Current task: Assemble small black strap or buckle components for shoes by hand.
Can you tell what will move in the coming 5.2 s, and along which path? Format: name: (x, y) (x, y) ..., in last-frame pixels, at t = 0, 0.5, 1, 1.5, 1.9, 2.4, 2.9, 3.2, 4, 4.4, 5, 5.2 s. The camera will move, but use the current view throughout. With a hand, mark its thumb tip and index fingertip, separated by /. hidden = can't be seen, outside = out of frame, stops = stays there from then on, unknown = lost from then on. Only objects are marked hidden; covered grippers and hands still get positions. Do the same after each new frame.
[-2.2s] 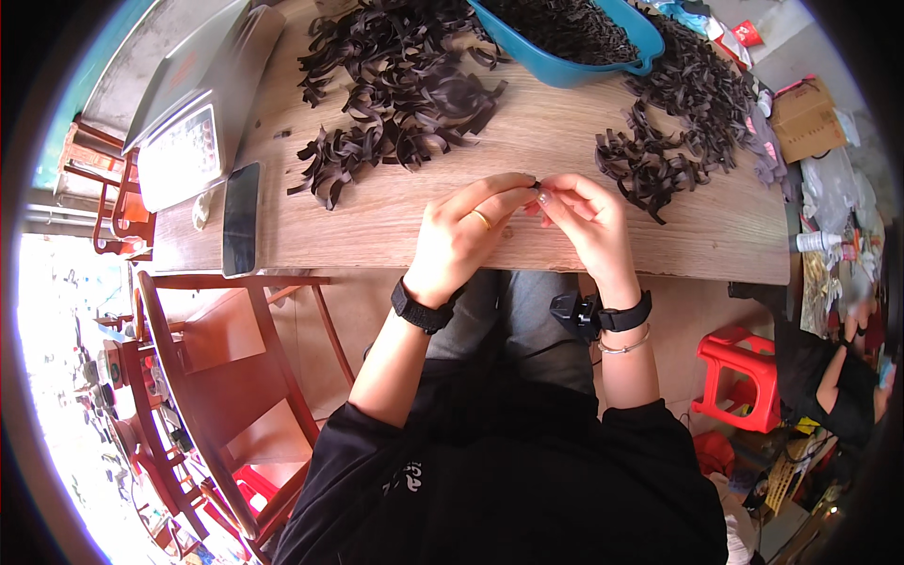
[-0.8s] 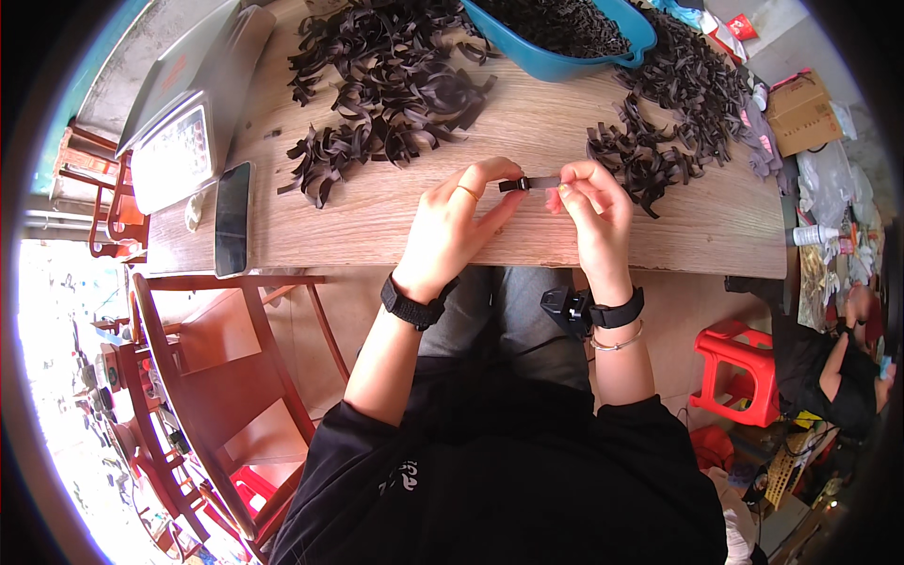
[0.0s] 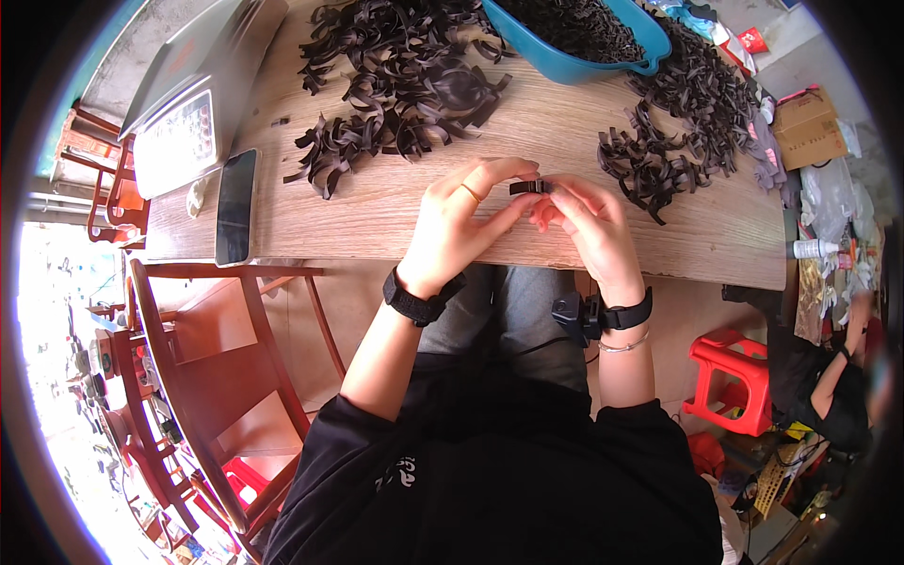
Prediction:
handful of small black buckles: hidden hidden hidden hidden hidden hidden hidden hidden (585, 6) (560, 91) (543, 121) (549, 128)
left hand: (528, 198)/(532, 165) (531, 204)/(533, 163) (525, 196)/(528, 163) (528, 186)/(529, 173) (532, 184)/(531, 173) (537, 183)/(535, 177) (537, 183)/(534, 177) (534, 183)/(532, 176) (533, 183)/(531, 175) (518, 169)/(519, 160) (437, 156)/(442, 141) (397, 162)/(407, 141)
right hand: (556, 190)/(532, 186) (544, 198)/(535, 190) (544, 195)/(546, 192) (711, 117)/(720, 122) (601, 34)/(593, 6) (533, 37)/(530, 12) (539, 38)/(534, 32) (538, 39)/(546, 45) outside/(584, 9) (525, 70)/(556, 89) (537, 130)/(554, 129) (538, 127)/(554, 126)

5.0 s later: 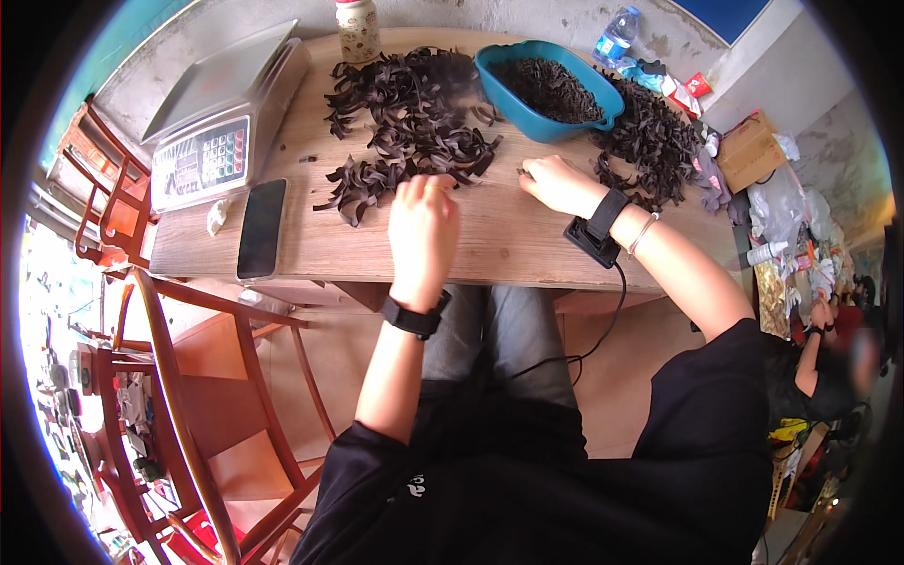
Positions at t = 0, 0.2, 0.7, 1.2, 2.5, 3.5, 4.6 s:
handful of small black buckles: (525, 174) (530, 178) (533, 191) stops
short black strap: hidden hidden hidden (468, 204) (470, 210) (473, 211) (515, 238)
small black buckle: hidden hidden (574, 241) (574, 241) (574, 241) (559, 230) (523, 236)
left hand: (446, 199)/(450, 186) (411, 203)/(420, 186) (421, 193)/(418, 190) (467, 206)/(464, 199) (469, 214)/(467, 208) (468, 218)/(471, 208) (498, 248)/(514, 228)
right hand: (520, 181)/(533, 181) (522, 178)/(533, 178) (542, 180)/(549, 167) (565, 209)/(566, 206) (566, 215)/(567, 210) (564, 237)/(573, 232) (522, 247)/(525, 232)

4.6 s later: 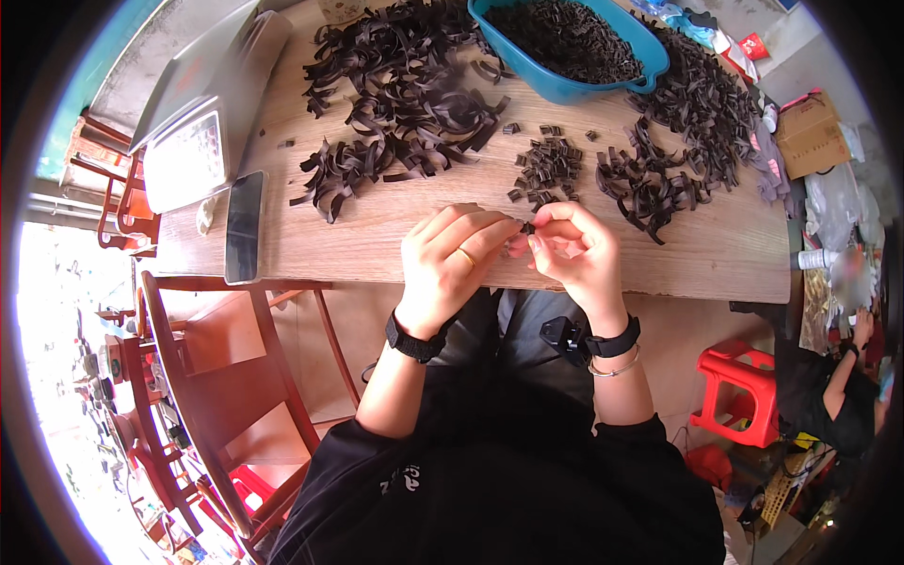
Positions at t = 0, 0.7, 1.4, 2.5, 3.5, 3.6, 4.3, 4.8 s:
short black strap: (517, 232) (523, 219) (536, 298) (508, 325) (508, 347) (508, 347) (514, 351) (510, 341)
small black buckle: (528, 227) (533, 213) (547, 296) (519, 328) (528, 351) (527, 351) (516, 353) (502, 341)
left hand: (497, 242)/(513, 222) (499, 235)/(517, 218) (516, 324)/(527, 308) (503, 333)/(494, 325) (491, 375)/(514, 355) (489, 373)/(512, 356) (490, 374)/(503, 361) (495, 351)/(488, 338)
right hand: (526, 241)/(532, 222) (529, 230)/(530, 211) (530, 310)/(547, 281) (510, 337)/(533, 321) (524, 354)/(539, 339) (523, 355)/(538, 338) (529, 356)/(521, 330) (526, 341)/(520, 327)

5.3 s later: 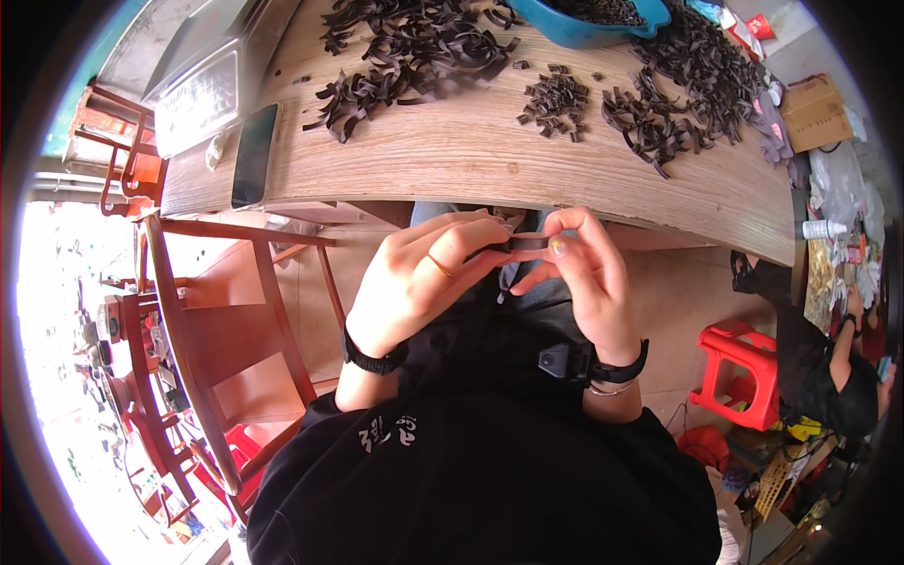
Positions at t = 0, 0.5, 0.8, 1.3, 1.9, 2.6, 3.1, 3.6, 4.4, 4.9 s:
short black strap: (520, 243) (505, 250) (539, 221) (663, 157) hidden hidden hidden hidden hidden hidden
small black buckle: hidden hidden hidden hidden (552, 139) (555, 154) (549, 155) (551, 152) (539, 240) (540, 242)
left hand: (496, 260)/(498, 229) (510, 262)/(506, 228) (497, 236)/(493, 192) (439, 111)/(443, 84) (428, 114)/(426, 97) (427, 116)/(426, 101) (431, 117)/(428, 105) (442, 124)/(444, 110) (506, 255)/(521, 231) (504, 259)/(522, 236)
right hand: (555, 240)/(541, 233) (523, 249)/(504, 237) (560, 217)/(548, 206) (655, 153)/(667, 148) (549, 142)/(554, 135) (572, 165)/(568, 155) (562, 159)/(556, 150) (556, 160)/(563, 152) (533, 254)/(546, 229) (532, 256)/(548, 229)

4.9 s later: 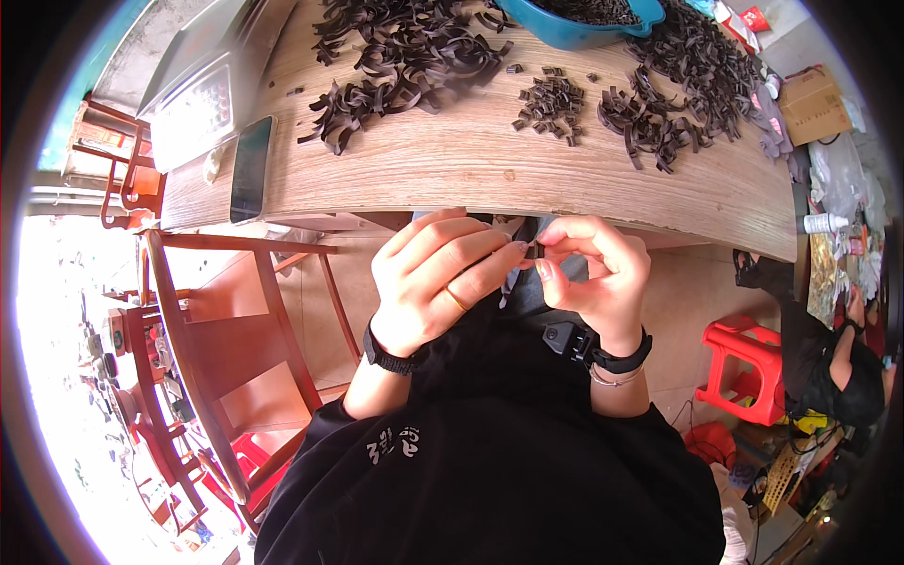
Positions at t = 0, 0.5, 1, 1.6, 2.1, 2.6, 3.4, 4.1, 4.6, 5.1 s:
short black strap: (528, 250) (528, 250) (533, 243) (516, 234) (505, 246) (522, 259) (500, 259) (506, 261) (508, 262) (515, 267)
small black buckle: (538, 250) (535, 252) (536, 244) (524, 237) (514, 247) (526, 259) (504, 261) (511, 262) (508, 263) (516, 267)
left hand: (502, 269)/(519, 246) (496, 272)/(516, 249) (500, 261)/(522, 229) (513, 257)/(503, 235) (502, 251)/(489, 243) (497, 270)/(505, 241) (466, 285)/(490, 256) (473, 290)/(493, 256) (481, 286)/(496, 265) (501, 283)/(505, 258)
right hand: (530, 264)/(545, 238) (528, 266)/(541, 240) (525, 260)/(540, 233) (519, 255)/(536, 220) (508, 260)/(526, 228) (514, 277)/(533, 242) (507, 272)/(511, 247) (508, 274)/(516, 247) (525, 269)/(513, 250) (520, 267)/(514, 256)

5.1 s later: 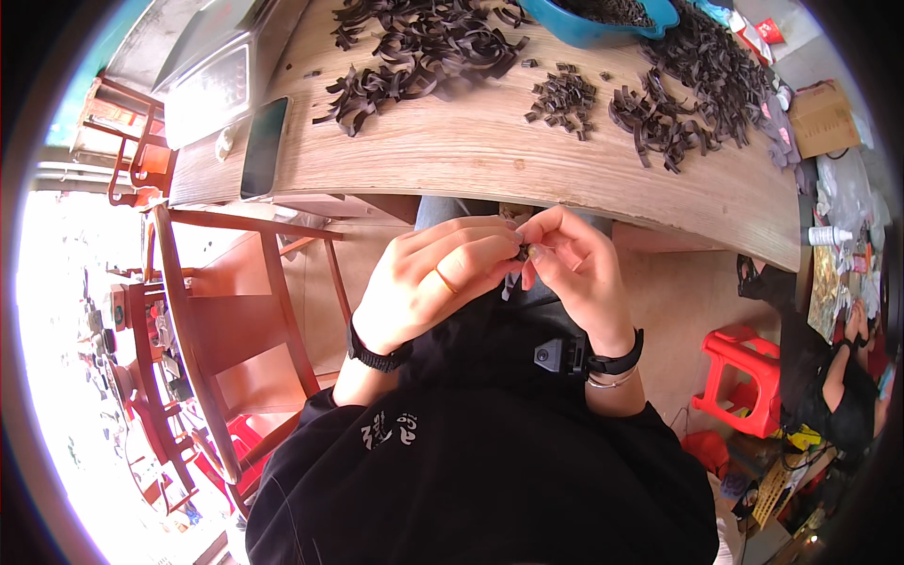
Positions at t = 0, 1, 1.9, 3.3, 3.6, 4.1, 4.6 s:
short black strap: (521, 253) (520, 273) (532, 299) (525, 244) (526, 231) hidden hidden
small black buckle: (523, 253) (522, 273) (544, 299) (536, 244) (538, 231) hidden hidden
left hand: (507, 268)/(512, 241) (488, 279)/(505, 265) (532, 310)/(542, 291) (516, 255)/(516, 222) (523, 246)/(521, 207) (470, 178)/(458, 166) (473, 73)/(472, 50)
right hand: (527, 253)/(520, 244) (577, 262)/(533, 258) (558, 301)/(537, 275) (544, 249)/(530, 236) (546, 235)/(537, 230) (700, 131)/(705, 135) (581, 117)/(577, 86)

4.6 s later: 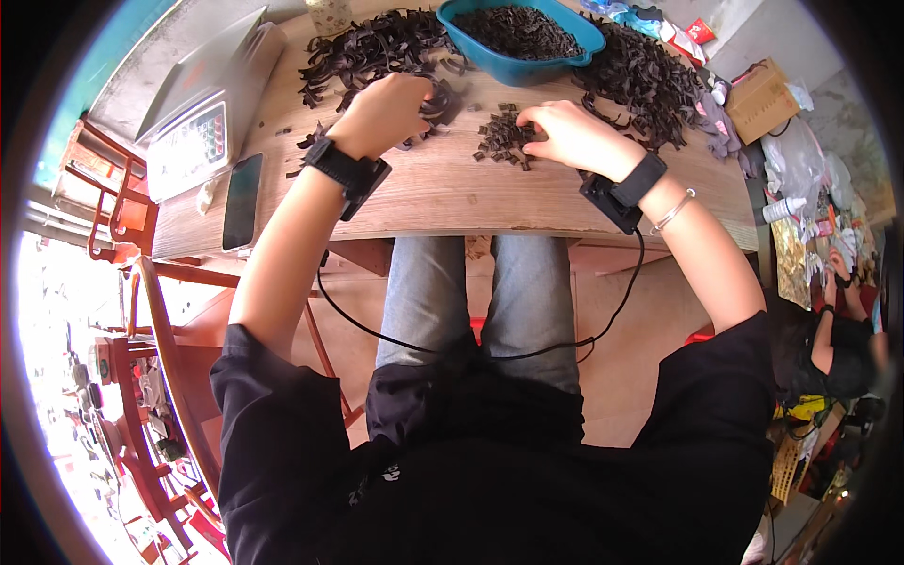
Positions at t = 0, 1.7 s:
left hand: (426, 121)/(424, 100) (476, 73)/(481, 61)

